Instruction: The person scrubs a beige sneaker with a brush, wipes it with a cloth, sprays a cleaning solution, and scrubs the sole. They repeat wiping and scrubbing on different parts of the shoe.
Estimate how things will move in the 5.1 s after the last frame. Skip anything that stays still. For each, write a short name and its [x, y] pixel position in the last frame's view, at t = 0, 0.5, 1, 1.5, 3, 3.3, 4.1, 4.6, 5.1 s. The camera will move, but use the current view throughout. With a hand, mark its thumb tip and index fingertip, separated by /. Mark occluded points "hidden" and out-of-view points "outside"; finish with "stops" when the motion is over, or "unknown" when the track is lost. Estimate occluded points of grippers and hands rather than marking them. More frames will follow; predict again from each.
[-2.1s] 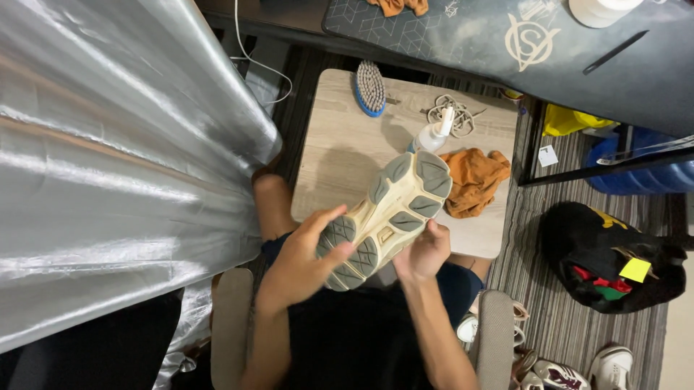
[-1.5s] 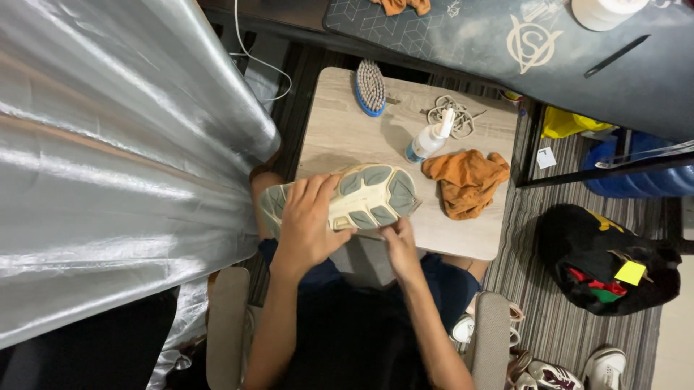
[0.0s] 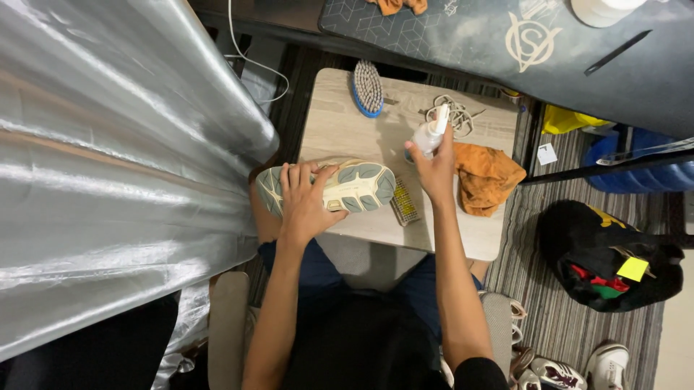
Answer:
beige sneaker: [325, 187] [328, 184] [329, 186] [318, 190] [315, 196] [327, 203] [340, 185] [324, 209] [329, 211]
orange cloth: [487, 178] [487, 178] [470, 176] [369, 187] [411, 237] [345, 176] [364, 203] [460, 239] [474, 194]
spray bottle with blue label: [428, 136] [435, 152] stops
left hand: [344, 215]/[335, 169] [349, 211]/[339, 164] [296, 180]/[255, 157] [237, 183]/[258, 181] [237, 213]/[275, 209] [266, 221]/[304, 215] [284, 215]/[305, 220] [263, 221]/[280, 208] [296, 234]/[293, 220]
right hand: [404, 142]/[435, 115] [422, 181]/[456, 142] [468, 198]/[483, 190] [386, 206]/[387, 180] [432, 230]/[443, 208] [365, 190]/[350, 171] [333, 242]/[312, 229] [496, 231]/[483, 228] [451, 198]/[455, 177]

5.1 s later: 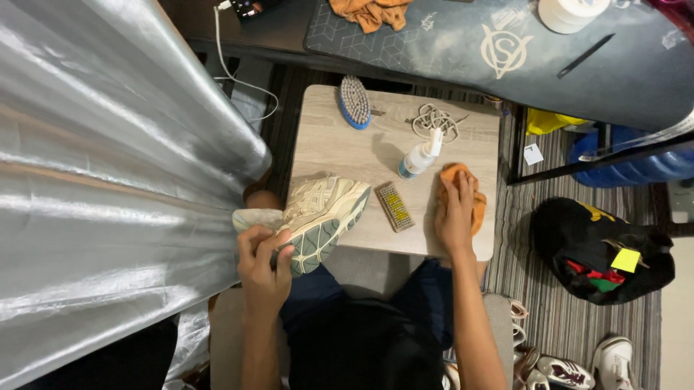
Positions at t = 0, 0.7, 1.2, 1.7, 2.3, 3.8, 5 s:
beige sneaker: [322, 221] [319, 222] [314, 218] [309, 219] [326, 234] [339, 217] [332, 195]
spray bottle with blue label: [419, 158] [419, 158] [426, 172] [398, 200] [420, 228] [432, 214] [410, 249]
left hand: [291, 246]/[288, 232] [285, 255]/[279, 242] [257, 248]/[264, 235] [236, 239]/[256, 237] [248, 232]/[271, 234] [330, 244]/[299, 203] [333, 238]/[278, 189]
right hand: [442, 201]/[444, 180] [419, 182]/[441, 156] [406, 182]/[431, 161] [383, 211]/[404, 191] [403, 244]/[423, 231] [414, 216]/[452, 185] [393, 238]/[408, 207]

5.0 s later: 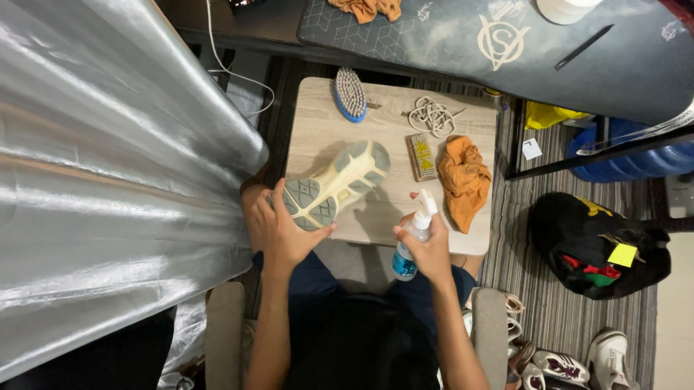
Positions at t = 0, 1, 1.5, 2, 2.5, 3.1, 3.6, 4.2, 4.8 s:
beige sneaker: [334, 186] [335, 203] [326, 189] [319, 192] [320, 189] [317, 174] [317, 187] [318, 200] [327, 197]
spray bottle with blue label: [412, 241] [398, 271] [426, 267] [403, 264] [404, 262] [405, 261] [413, 255] [410, 254] [475, 127]
left hand: [335, 230]/[280, 179] [351, 261]/[372, 201] [354, 232]/[347, 165] [337, 226]/[336, 160] [341, 219]/[332, 160] [336, 211]/[316, 146] [340, 213]/[311, 158] [345, 219]/[321, 172] [344, 220]/[333, 167]
right hand: [394, 229]/[410, 199] [378, 258]/[391, 221] [407, 251]/[419, 221] [383, 243]/[388, 219] [385, 242]/[387, 222] [380, 246]/[386, 217] [389, 242]/[395, 208] [385, 240]/[387, 212] [475, 111]/[504, 96]

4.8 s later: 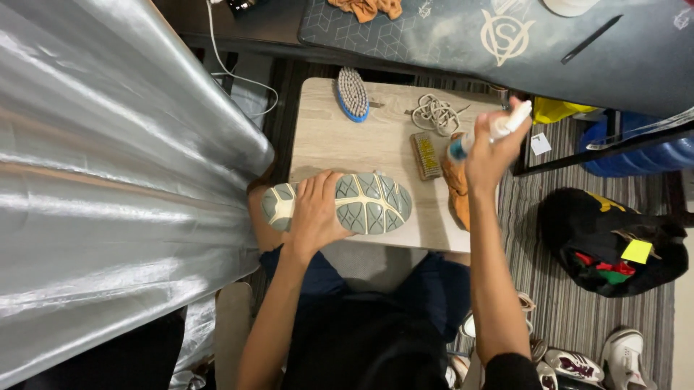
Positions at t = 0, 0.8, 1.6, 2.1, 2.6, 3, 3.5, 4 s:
beige sneaker: [336, 204] [338, 207] [338, 210] [325, 210] [321, 210] stops
spray bottle with blue label: [486, 133] [501, 110] [496, 122] stops
small wooden brush with yellow bristles: [426, 155] [426, 155] [429, 155] [422, 193] [392, 209] [380, 176] [386, 201] [391, 205]
left hand: [353, 226]/[342, 174] [354, 233]/[346, 179] [355, 233]/[340, 181] [349, 234]/[326, 180] stops
right hand: [485, 115]/[515, 100] [505, 92]/[516, 93] [411, 182]/[444, 151] [424, 191]/[448, 174] [389, 219]/[396, 204] [376, 184]/[384, 169] [382, 208]/[391, 195] [389, 214]/[397, 199]

